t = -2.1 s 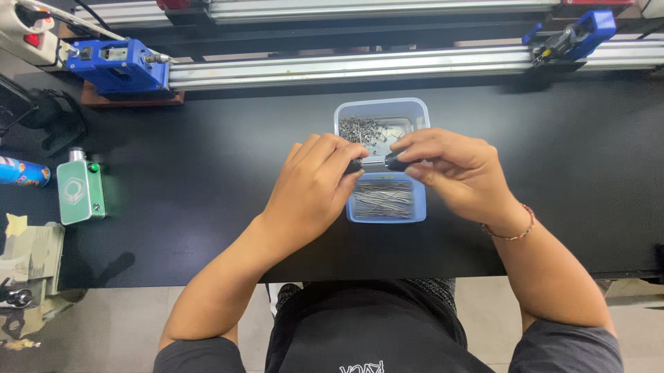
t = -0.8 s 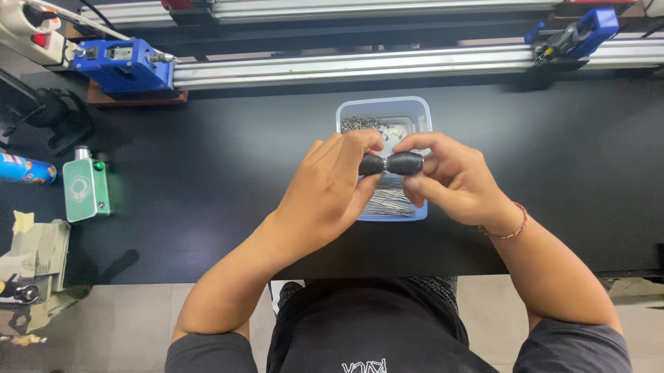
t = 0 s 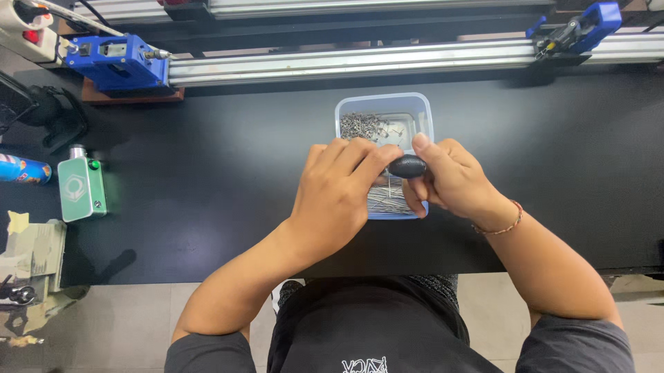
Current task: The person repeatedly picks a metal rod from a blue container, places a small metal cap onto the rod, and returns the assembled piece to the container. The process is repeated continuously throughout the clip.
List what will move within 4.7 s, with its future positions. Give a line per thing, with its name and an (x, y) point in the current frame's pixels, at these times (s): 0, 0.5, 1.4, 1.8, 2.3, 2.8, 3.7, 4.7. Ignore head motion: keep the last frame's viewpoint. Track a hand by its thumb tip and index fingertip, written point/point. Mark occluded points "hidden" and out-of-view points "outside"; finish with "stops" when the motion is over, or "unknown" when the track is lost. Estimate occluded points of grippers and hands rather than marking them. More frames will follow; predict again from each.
black coil jig handle with metal pin: hidden hidden (372, 169) (358, 156) (342, 142) (352, 151) (360, 186) (364, 189)
black oval coil jig winding cap: (408, 166) (405, 169) (404, 168) (434, 153) hidden hidden hidden hidden
thin metal wire: (389, 184) (385, 182) (384, 169) hidden hidden hidden hidden hidden
left hand: (375, 168)/(401, 147) (373, 165)/(394, 149) (368, 164)/(385, 128) (357, 162)/(372, 117) (350, 151)/(356, 116) (360, 162)/(368, 129) (377, 195)/(385, 174) (386, 208)/(392, 187)
right hand: (417, 132)/(424, 198) (414, 141)/(422, 203) (395, 184)/(404, 161) (420, 164)/(430, 158) (400, 196)/(402, 199) (400, 193)/(405, 197) (404, 180)/(397, 186) (407, 177)/(398, 191)

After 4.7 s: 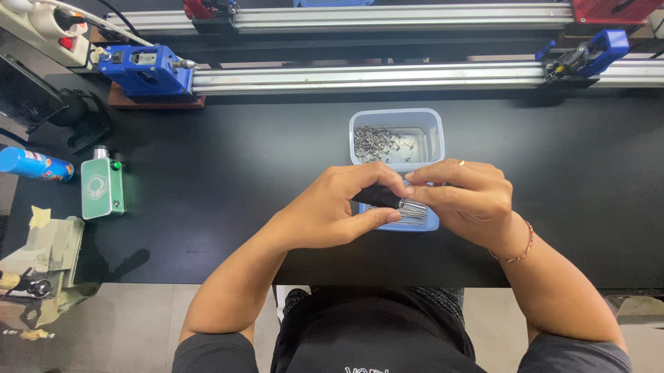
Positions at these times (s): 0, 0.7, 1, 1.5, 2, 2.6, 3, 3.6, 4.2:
black coil jig handle with metal pin: (378, 196) (373, 169) (374, 172) (377, 178) (373, 176) (367, 174) (367, 174) (368, 175) hidden
black oval coil jig winding cap: hidden (430, 174) (418, 169) (405, 177) (412, 179) (411, 179) (414, 181) (413, 182) (432, 171)
thin metal wire: (403, 199) (396, 189) (393, 185) (388, 178) (393, 200) (394, 190) (396, 189) (394, 187) hidden
left hand: (398, 215)/(404, 195) (381, 175)/(390, 157) (378, 174)/(389, 157) (383, 184)/(393, 164) (385, 180)/(404, 162) (381, 175)/(400, 166) (382, 176)/(404, 160) (379, 177)/(404, 168) (369, 179)/(385, 132)
right hand: (419, 187)/(409, 200) (430, 188)/(425, 175) (425, 175)/(421, 159) (417, 186)/(404, 168) (422, 150)/(423, 216) (422, 157)/(423, 221) (424, 156)/(427, 218) (423, 161)/(424, 222) (410, 182)/(417, 172)

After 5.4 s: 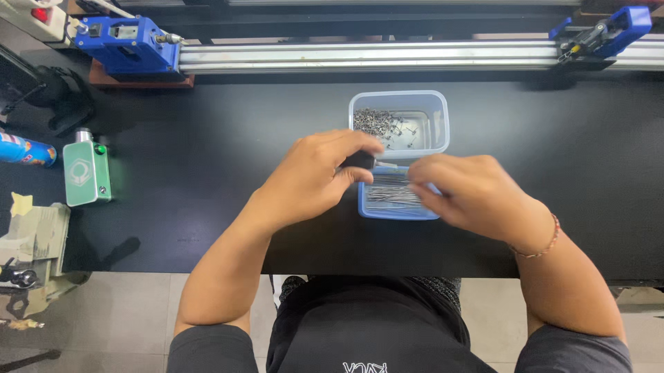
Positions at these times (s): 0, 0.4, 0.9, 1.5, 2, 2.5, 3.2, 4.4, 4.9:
black coil jig handle with metal pin: (359, 160) (374, 189) (378, 186) (372, 160) (380, 165) (375, 164) (383, 168) hidden (372, 162)
black oval coil jig winding cap: hidden hidden hidden (420, 157) (406, 164) (410, 164) (413, 169) (417, 170) (417, 162)
thin metal wire: hidden (399, 188) (402, 187) (395, 175) (390, 166) (396, 178) (396, 170) (397, 176) (394, 162)
left hand: (374, 171)/(385, 133) (392, 216)/(397, 190) (393, 204)/(403, 186) (377, 166)/(389, 145) (379, 166)/(386, 156) (386, 176)/(385, 155) (380, 162)/(394, 119) (384, 163)/(408, 158) (378, 171)/(390, 111)
right hand: (409, 191)/(415, 192) (413, 184)/(404, 185) (409, 177)/(402, 185) (429, 171)/(421, 145) (411, 174)/(409, 159) (415, 181)/(404, 161) (419, 161)/(416, 181) (432, 146)/(429, 214) (409, 177)/(416, 151)

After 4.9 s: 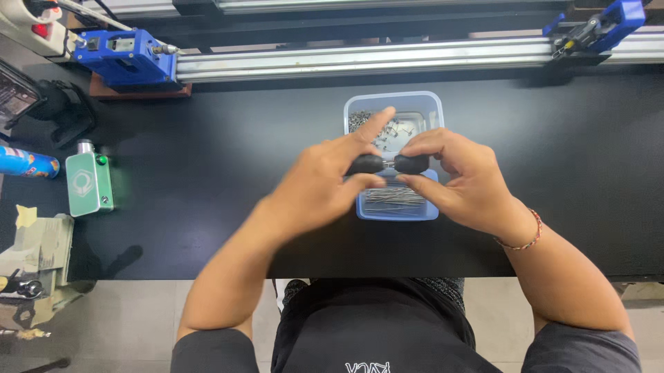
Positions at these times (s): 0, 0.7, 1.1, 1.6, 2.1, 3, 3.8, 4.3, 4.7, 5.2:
black coil jig handle with metal pin: (366, 164) (352, 159) (370, 193) (373, 172) (368, 160) hidden (376, 165) (377, 167) (349, 145) (321, 122)
black oval coil jig winding cap: (412, 163) hidden hidden (445, 164) (414, 158) (410, 165) (407, 164) (406, 165) (407, 164) (449, 150)
thin metal wire: hidden hidden (395, 189) hidden hidden (392, 191) (386, 165) (386, 166) hidden hidden
left hand: (373, 172)/(383, 113) (354, 166)/(372, 128) (389, 213)/(395, 189) (384, 184)/(396, 166) (375, 167)/(384, 146) (383, 166)/(400, 143) (368, 162)/(387, 146) (372, 163)/(389, 149) (368, 163)/(392, 154) (320, 131)/(332, 86)
right hand: (404, 178)/(410, 152) (401, 191)/(418, 191) (415, 178)/(404, 183) (411, 160)/(409, 130) (417, 160)/(417, 145) (420, 131)/(422, 201) (407, 178)/(410, 152) (408, 176)/(413, 149) (413, 159)/(407, 149) (436, 154)/(444, 149)

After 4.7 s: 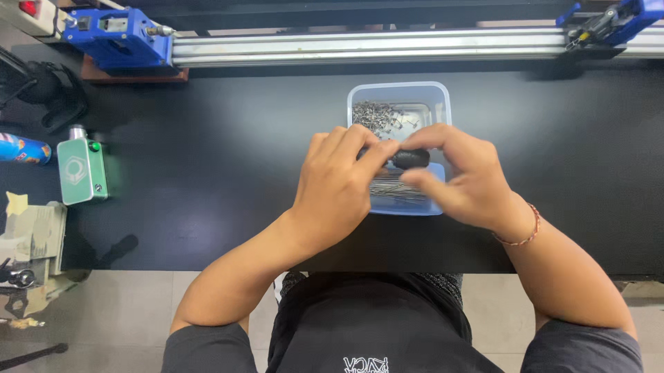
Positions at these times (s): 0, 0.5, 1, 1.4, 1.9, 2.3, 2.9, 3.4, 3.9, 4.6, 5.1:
black coil jig handle with metal pin: (352, 138) (322, 114) (354, 144) (376, 182) (378, 167) (373, 155) (373, 157) (364, 155) (365, 155) (382, 159) (385, 165)
black oval coil jig winding cap: (411, 159) (456, 145) (456, 150) (456, 153) (457, 157) (421, 151) (407, 156) (408, 160) (411, 160) (415, 159) (417, 164)
thin metal wire: hidden hidden hidden (402, 178) (398, 179) (395, 180) (390, 181) (391, 174) (391, 166) (393, 159) (394, 168)
left hand: (371, 157)/(396, 148) (321, 123)/(335, 76) (355, 152)/(374, 106) (396, 209)/(403, 180) (393, 184)/(406, 164) (378, 161)/(387, 140) (380, 166)/(392, 143) (383, 161)/(398, 142) (366, 157)/(396, 145) (381, 158)/(397, 141) (372, 160)/(397, 151)
right hand: (418, 154)/(411, 143) (442, 149)/(452, 144) (406, 171)/(419, 177) (415, 169)/(403, 180) (415, 148)/(416, 132) (426, 155)/(426, 121) (422, 163)/(398, 163) (431, 138)/(403, 140) (433, 142)/(427, 195) (410, 173)/(416, 146) (404, 179)/(414, 150)

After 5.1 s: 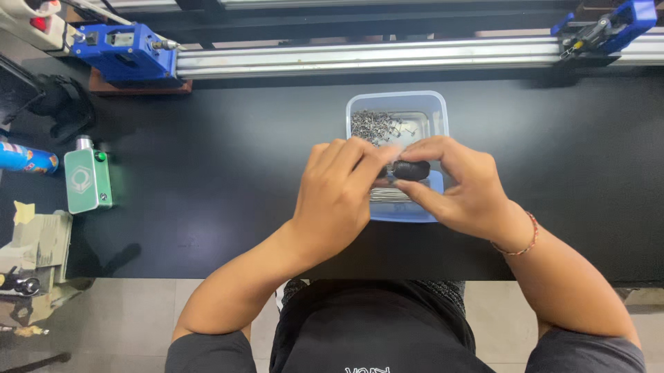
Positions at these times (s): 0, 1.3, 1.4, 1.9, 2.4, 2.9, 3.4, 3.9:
black coil jig handle with metal pin: (381, 171) (353, 154) (354, 158) (373, 188) (377, 174) (377, 167) (368, 163) (358, 159)
black oval coil jig winding cap: (412, 170) hidden hidden hidden (450, 166) (409, 167) stops
thin metal wire: hidden hidden (406, 185) (399, 185) (393, 176) (388, 167) (389, 182) (385, 171)
left hand: (368, 166)/(393, 157) (351, 163)/(373, 122) (351, 167)/(377, 128) (392, 212)/(400, 186) (389, 188)/(400, 167) (382, 168)/(389, 147) (378, 172)/(386, 146) (377, 164)/(391, 149)
right hand: (400, 185)/(409, 156) (411, 186)/(420, 188) (410, 186)/(420, 187) (419, 169)/(404, 181) (414, 160)/(413, 137) (415, 168)/(413, 152) (416, 176)/(396, 159) (410, 171)/(411, 134)

